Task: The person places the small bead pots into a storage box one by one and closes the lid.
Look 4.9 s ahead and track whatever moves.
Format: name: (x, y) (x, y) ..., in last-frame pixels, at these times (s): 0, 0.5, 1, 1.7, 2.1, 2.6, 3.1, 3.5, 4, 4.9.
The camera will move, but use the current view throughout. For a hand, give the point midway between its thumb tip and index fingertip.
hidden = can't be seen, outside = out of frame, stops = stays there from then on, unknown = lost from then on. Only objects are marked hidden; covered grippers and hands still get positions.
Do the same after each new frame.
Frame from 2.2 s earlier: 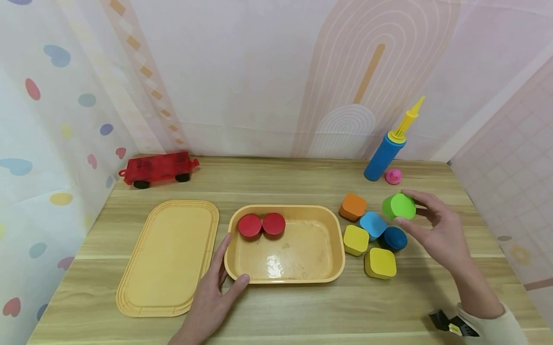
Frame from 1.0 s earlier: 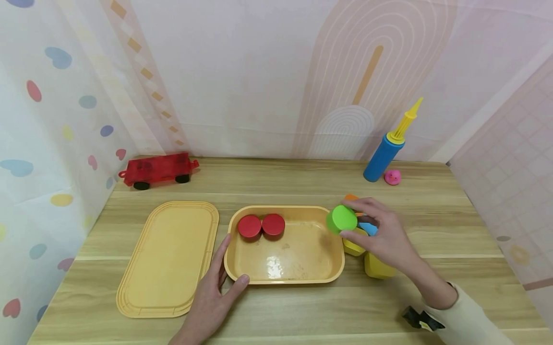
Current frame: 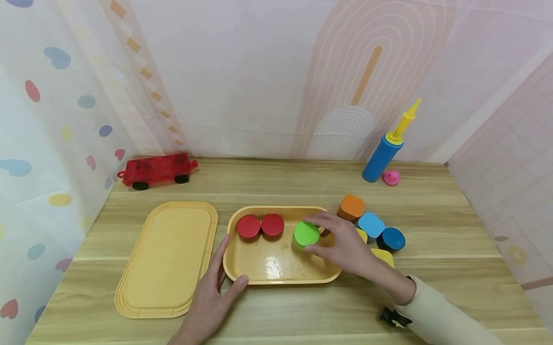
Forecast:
green round bead pot: (306, 235) (299, 235) (297, 230) stops
right hand: (291, 233) (285, 233) (285, 231) (287, 227) (288, 226) (293, 225) (306, 222) (316, 224) (340, 223) (374, 224)

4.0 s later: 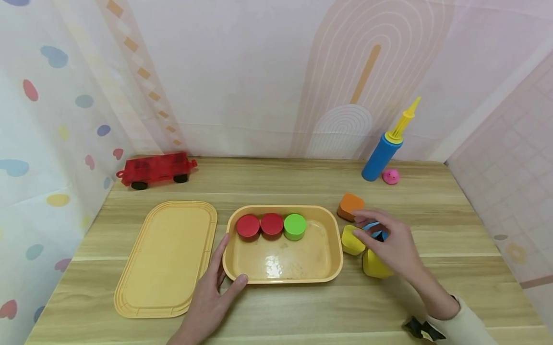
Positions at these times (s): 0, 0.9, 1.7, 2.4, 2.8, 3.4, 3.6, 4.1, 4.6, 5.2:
dark blue round bead pot: (382, 237) (382, 237) (382, 237) (391, 239) (393, 239) (401, 233) (399, 230) (380, 225) (356, 224) (329, 228)
right hand: (340, 222) (373, 223) (377, 233) (378, 235) (380, 235) (390, 231) (388, 228) (368, 220) (343, 220) (317, 227)

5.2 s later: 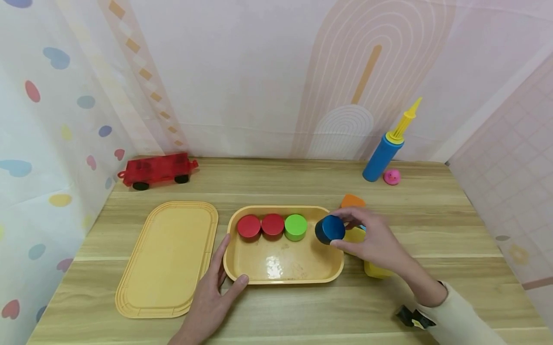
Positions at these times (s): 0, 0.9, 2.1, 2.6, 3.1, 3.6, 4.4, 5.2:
dark blue round bead pot: (330, 229) (322, 234) (319, 228) stops
right hand: (318, 228) (307, 233) (304, 228) (308, 226) (318, 224) (336, 225) (366, 236) (366, 256)

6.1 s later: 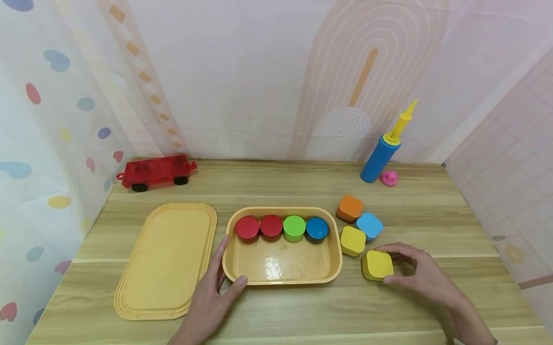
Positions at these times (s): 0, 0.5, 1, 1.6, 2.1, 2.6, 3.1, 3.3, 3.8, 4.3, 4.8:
yellow square bead pot: (378, 265) (385, 263) (389, 263) (377, 255) (350, 249) (316, 253) (293, 253) (288, 253) (274, 257) (264, 260) (251, 264)
left hand: (226, 252) (217, 248) stops
right hand: (364, 262) (371, 260) (376, 260) (365, 254) (337, 248) (303, 251) (279, 253) (275, 253) (260, 257) (252, 261) (242, 260)

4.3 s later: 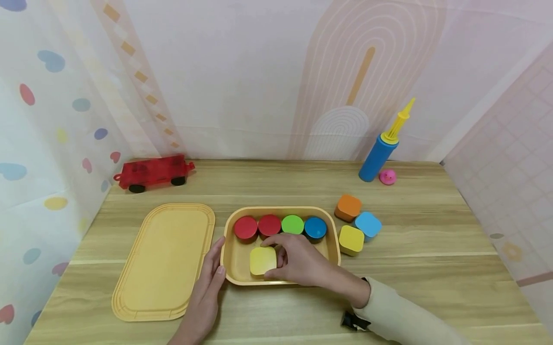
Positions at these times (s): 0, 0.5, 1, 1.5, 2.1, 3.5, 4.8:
yellow square bead pot: (263, 261) (249, 264) (244, 263) stops
right hand: (250, 261) (240, 261) (237, 260) (237, 259) (245, 254) (289, 243) (353, 218)

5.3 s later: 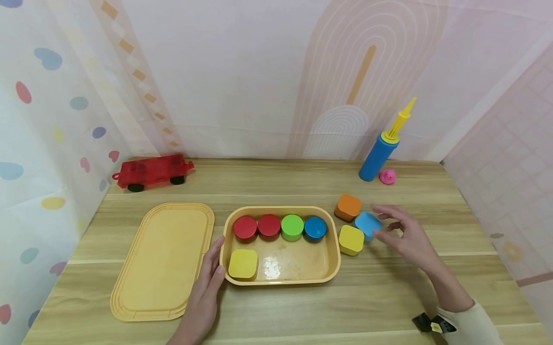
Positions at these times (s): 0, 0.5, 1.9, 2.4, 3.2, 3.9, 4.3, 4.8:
light blue square bead pot: (368, 225) (368, 225) (377, 227) (378, 228) (387, 221) (371, 220) (355, 226) (330, 234)
right hand: (357, 217) (355, 223) (362, 223) (365, 225) (373, 218) (356, 219) (341, 223) (316, 233)

